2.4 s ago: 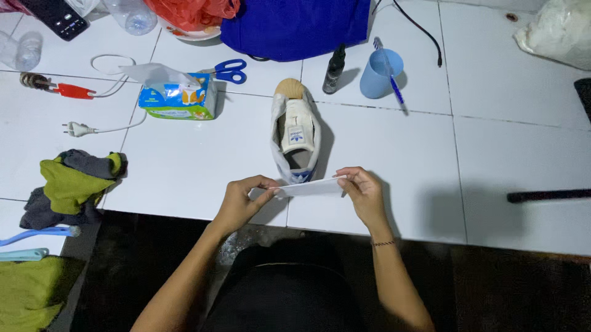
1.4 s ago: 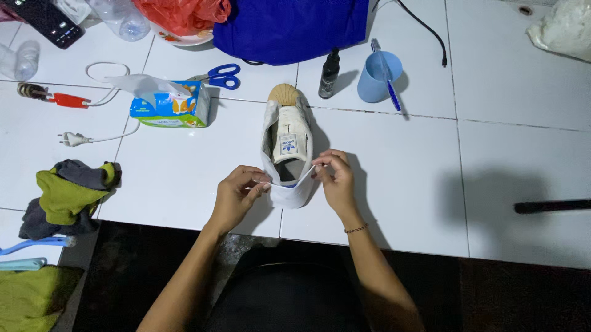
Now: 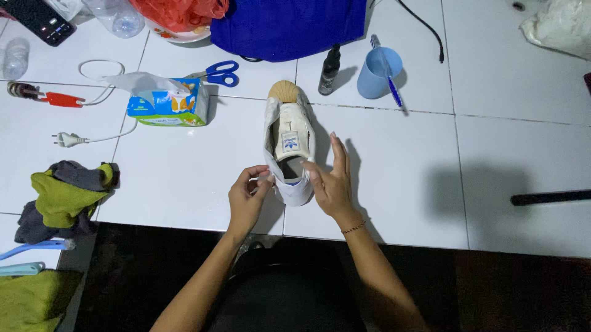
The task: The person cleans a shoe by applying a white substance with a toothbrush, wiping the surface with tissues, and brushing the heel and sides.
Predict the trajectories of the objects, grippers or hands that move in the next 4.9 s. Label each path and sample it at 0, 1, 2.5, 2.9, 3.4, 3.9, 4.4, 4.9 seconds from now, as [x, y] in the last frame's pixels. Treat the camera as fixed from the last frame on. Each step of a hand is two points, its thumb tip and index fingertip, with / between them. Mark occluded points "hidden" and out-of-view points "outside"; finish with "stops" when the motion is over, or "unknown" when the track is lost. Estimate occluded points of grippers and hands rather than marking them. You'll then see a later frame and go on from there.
blue and clear toothbrush: [389, 75] [402, 81] [341, 169] [334, 193] [304, 193] [308, 174] [344, 151] [335, 159]
left hand: [272, 182]/[266, 173] [270, 182]/[270, 175] [267, 174]/[270, 173] [261, 174]/[269, 175] [251, 167]/[269, 173] [228, 176]/[243, 174] [250, 159]/[264, 166] [254, 157]/[268, 166]
right hand: [314, 174]/[303, 168] [417, 100]/[414, 92] [385, 181]/[376, 172] [376, 204]/[370, 194] [347, 210]/[335, 194] [351, 181]/[340, 174] [342, 196]/[332, 195] [327, 206]/[325, 208]

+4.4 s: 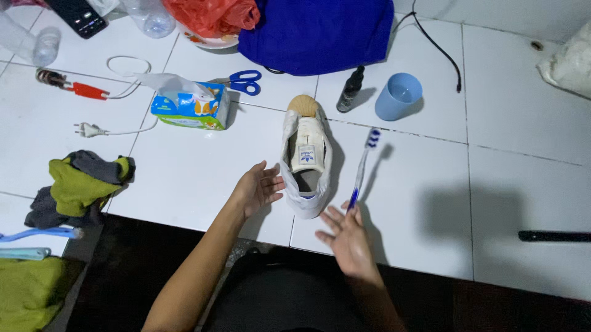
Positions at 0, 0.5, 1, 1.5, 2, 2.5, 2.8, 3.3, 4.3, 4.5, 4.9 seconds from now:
white sneaker with tan toe: [306, 155] [306, 155] [304, 145] [300, 137] [310, 124] [312, 112] [316, 111] [302, 94] stops
white tissue sheet: [307, 206] [307, 206] [303, 185] [298, 174] [311, 155] [323, 137] [326, 136] [336, 122] [338, 115] stops
blue and clear toothbrush: [362, 170] [350, 177] [358, 168] [430, 105] [419, 93] [402, 123] [393, 117] [376, 117] [372, 149] [373, 152] [368, 157]
left hand: [266, 167]/[278, 175] [270, 166]/[282, 176] [270, 147]/[288, 144] [267, 136]/[295, 131] [268, 122]/[303, 119] [265, 110]/[300, 99] [269, 109]/[301, 99] [252, 101]/[275, 88] [249, 100]/[269, 85] stops
right hand: [354, 214]/[344, 211] [337, 221]/[335, 223] [342, 214]/[335, 213] [452, 142]/[442, 149] [433, 94]/[434, 97] [457, 136]/[453, 130] [453, 126]/[441, 121] [444, 122]/[436, 120] [435, 153]/[426, 148] [437, 158]/[427, 152] [431, 159]/[424, 154]

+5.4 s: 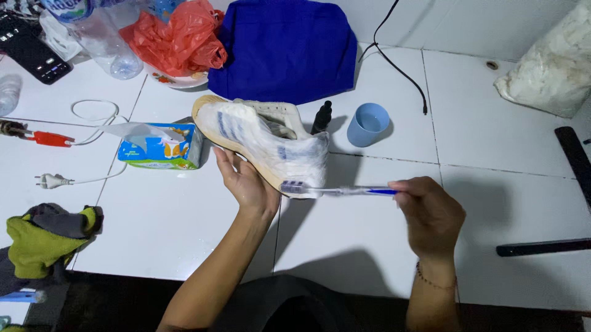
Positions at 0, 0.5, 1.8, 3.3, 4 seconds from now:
white sneaker with tan toe: [265, 143] [267, 145] [284, 145] stops
blue and clear toothbrush: [342, 190] [408, 190] [368, 173] [395, 197] [348, 198]
left hand: [212, 154]/[229, 133] [213, 150]/[234, 132] [234, 141]/[265, 129] [236, 144]/[275, 133] [225, 146]/[267, 128]
right hand: [400, 196]/[394, 192] [452, 182]/[444, 176] [435, 180]/[424, 168] [436, 178]/[427, 174] [410, 188]/[401, 185]

